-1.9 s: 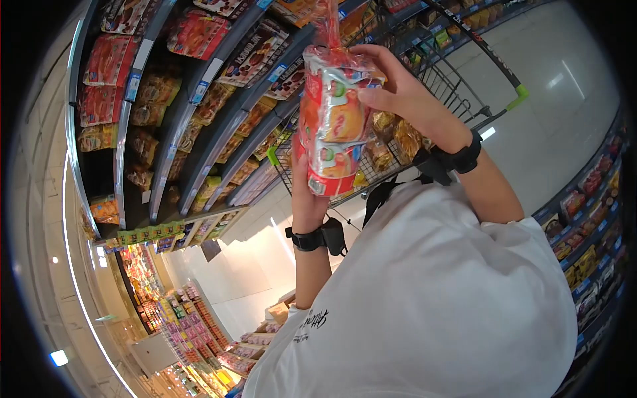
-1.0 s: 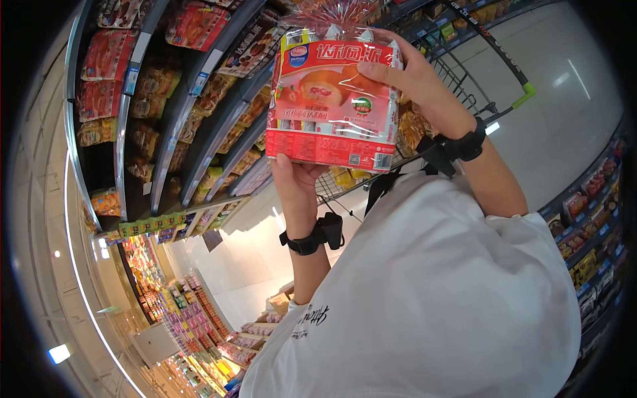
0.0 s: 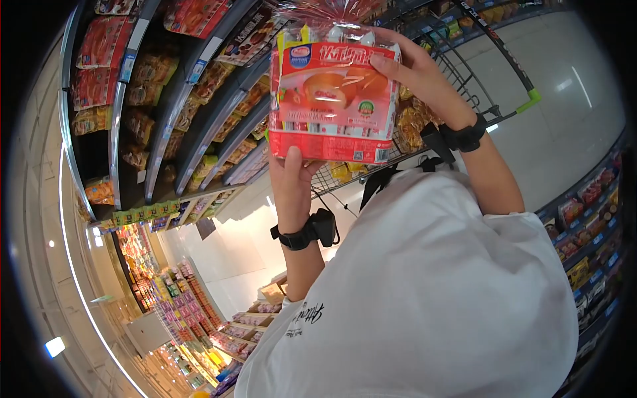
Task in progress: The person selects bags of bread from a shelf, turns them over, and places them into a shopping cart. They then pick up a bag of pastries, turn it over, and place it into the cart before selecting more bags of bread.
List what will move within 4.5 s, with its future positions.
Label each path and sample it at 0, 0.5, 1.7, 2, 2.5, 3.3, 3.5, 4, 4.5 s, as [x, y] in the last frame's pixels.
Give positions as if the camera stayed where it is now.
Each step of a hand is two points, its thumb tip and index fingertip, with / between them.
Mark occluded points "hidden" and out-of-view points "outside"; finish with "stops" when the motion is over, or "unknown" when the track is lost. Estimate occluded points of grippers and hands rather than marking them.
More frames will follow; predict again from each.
red bag of strawberry pies: [333, 95] [318, 98] [291, 136] [285, 153] [282, 203] [294, 164] [290, 156] [293, 163] [304, 166]
wire shopping cart with green corners: [410, 114] [410, 114] [410, 114] [410, 114] [410, 114] [410, 114] [324, 120] [375, 114] [375, 114]
left hand: [290, 145]/[291, 127] [321, 147]/[274, 128] [281, 163]/[292, 147] [280, 180]/[284, 165] [272, 228]/[276, 218] [293, 176]/[291, 172] [295, 192]/[293, 187] [295, 173]/[297, 168] [307, 173]/[310, 172]
right hand: [376, 59]/[369, 35] [365, 77]/[357, 44] [320, 131]/[302, 92] [312, 138]/[301, 107] [310, 169]/[306, 155] [295, 153]/[300, 151] [300, 147]/[307, 139] [298, 172]/[302, 152] [304, 180]/[301, 160]

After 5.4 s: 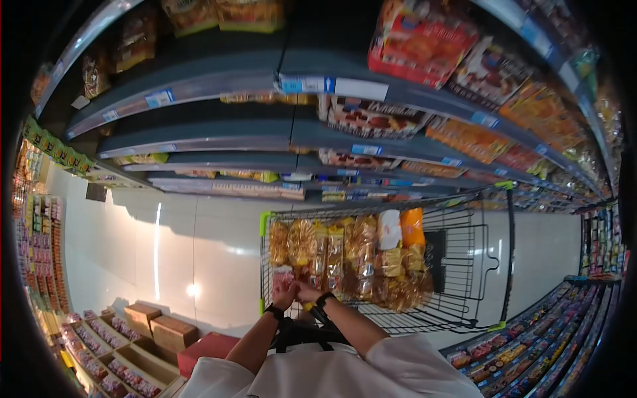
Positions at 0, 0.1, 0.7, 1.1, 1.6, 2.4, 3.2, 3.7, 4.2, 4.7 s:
large wide pack of chocolate pies: [370, 117] [370, 117] [370, 117] [370, 117] [378, 117] [364, 223] [420, 323] [430, 357] [416, 366] [385, 312]
left hand: [295, 289]/[297, 281] [295, 282]/[298, 276] [310, 185]/[312, 150] [388, 60]/[382, 74] [335, 107]/[330, 103] [299, 211]/[296, 199] [320, 334]/[336, 311] [367, 372]/[378, 349] outside/[364, 385] [338, 334]/[336, 320]
right hand: [287, 287]/[285, 285] [309, 285]/[308, 281] [481, 204]/[475, 196] [445, 136]/[444, 127] [420, 123]/[433, 114] [429, 261]/[452, 225] [491, 316]/[480, 304] [489, 354]/[489, 331] [481, 339]/[472, 321] [453, 320]/[451, 295]

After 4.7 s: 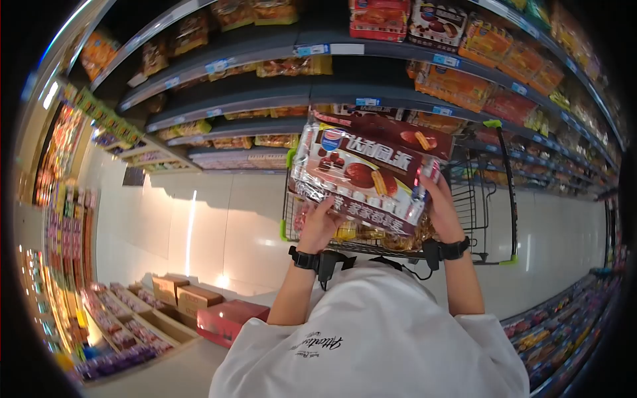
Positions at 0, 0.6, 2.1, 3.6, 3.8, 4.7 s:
large wide pack of chocolate pies: [366, 171] [368, 105] [358, 74] stops
tied white and brown bag of chocolate pies: [436, 25] [436, 25] [436, 25] [444, 44] [452, 54] [424, 183]
left hand: [333, 200]/[333, 193] [306, 106]/[314, 106] [405, 34]/[405, 25] [423, 42]/[429, 30] [428, 49]/[437, 36] [400, 184]/[392, 162]
right hand: [425, 177]/[423, 165] [402, 126]/[412, 121] [464, 54]/[464, 45] [469, 54]/[480, 34] [484, 67]/[489, 41] [458, 178]/[457, 165]

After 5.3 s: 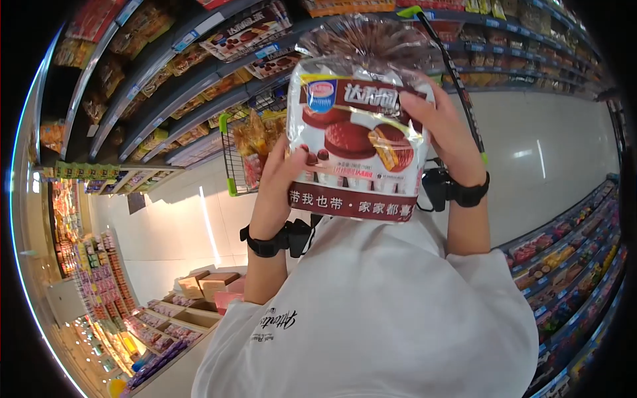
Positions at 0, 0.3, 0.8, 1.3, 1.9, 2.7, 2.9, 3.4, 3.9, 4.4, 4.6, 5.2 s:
tied white and brown bag of chocolate pies: [356, 139] [397, 118] [410, 106] [424, 95] [400, 92] [407, 106] [398, 113] [419, 108] [427, 120] [427, 112] stops
left hand: [294, 150]/[306, 130] [318, 130]/[364, 134] [329, 120]/[371, 123] [349, 111]/[378, 115] [351, 118]/[385, 122] [339, 121]/[347, 107] [336, 125]/[350, 117] [362, 134]/[358, 107] [366, 135]/[374, 122] [379, 150]/[360, 111] [377, 143]/[359, 109] [406, 165]/[364, 109]
right hand: [408, 93]/[400, 70] [460, 88]/[444, 64] [461, 93]/[451, 70] [485, 95]/[478, 72] [465, 93]/[461, 68] [479, 99]/[448, 77] [472, 107]/[449, 80] [486, 102]/[463, 84] [493, 97]/[466, 94] [491, 104]/[466, 97] [491, 104]/[468, 93] [479, 100]/[453, 90]

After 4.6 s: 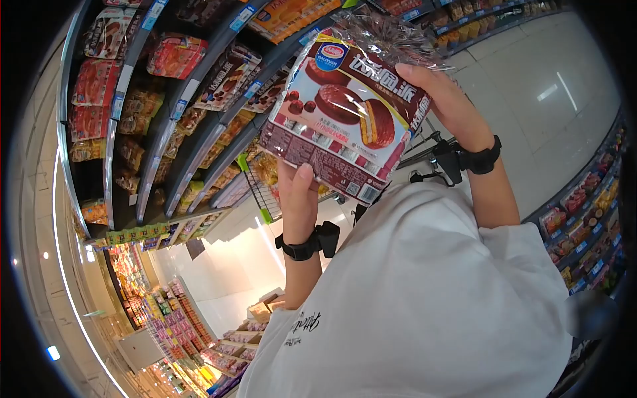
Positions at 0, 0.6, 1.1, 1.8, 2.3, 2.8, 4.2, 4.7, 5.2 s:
tied white and brown bag of chocolate pies: [344, 112] [351, 107] [358, 113] [344, 124] [348, 121] [350, 117] [346, 118] [335, 153] [304, 176]
left hand: [302, 164]/[296, 134] [337, 173]/[291, 136] [308, 152]/[340, 129] [329, 153]/[362, 149] [314, 148]/[328, 133] [295, 154]/[299, 129] [309, 155]/[282, 130] [320, 173]/[300, 148] [261, 185]/[232, 173]
right hand: [403, 68]/[385, 67] [399, 68]/[381, 70] [406, 70]/[393, 52] [372, 74]/[371, 58] [380, 76]/[371, 63] [391, 98]/[380, 63] [395, 89]/[382, 60] [401, 176]/[343, 84] [345, 163]/[303, 127]

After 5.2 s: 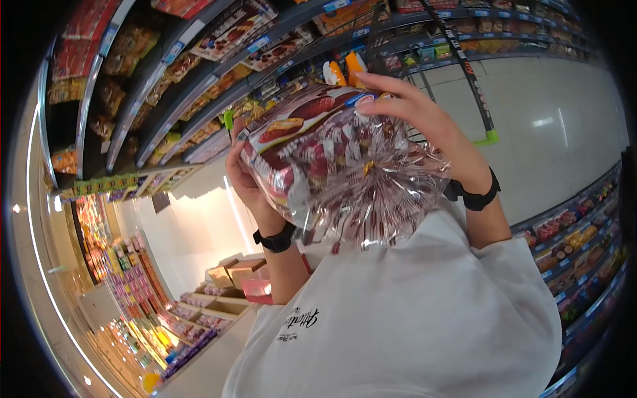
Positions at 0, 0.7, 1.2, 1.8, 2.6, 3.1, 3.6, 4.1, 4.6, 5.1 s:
tied white and brown bag of chocolate pies: [323, 154] [279, 132] [355, 155] [352, 150] [333, 159] [335, 147] stops
wire shopping cart with green corners: [358, 114] [358, 114] [358, 114] [358, 114] [358, 114] [331, 109] [338, 105] [378, 95] [405, 88] [421, 49]
left hand: [276, 157]/[240, 135] [227, 168]/[229, 156] [270, 152]/[271, 133] [302, 133]/[301, 137] [301, 141]/[306, 139] [279, 160]/[278, 155] [301, 183]/[295, 177] [334, 176]/[325, 172] [363, 160]/[353, 162] [331, 32]/[332, 29]
right hand: [396, 158]/[365, 104] [255, 137]/[251, 116] [293, 145]/[307, 127] [316, 133]/[331, 112] [307, 159]/[315, 134] [354, 169]/[366, 161] [395, 166]/[407, 162] [441, 154]/[449, 151] [481, 148]/[483, 145] [477, 24]/[471, 19]

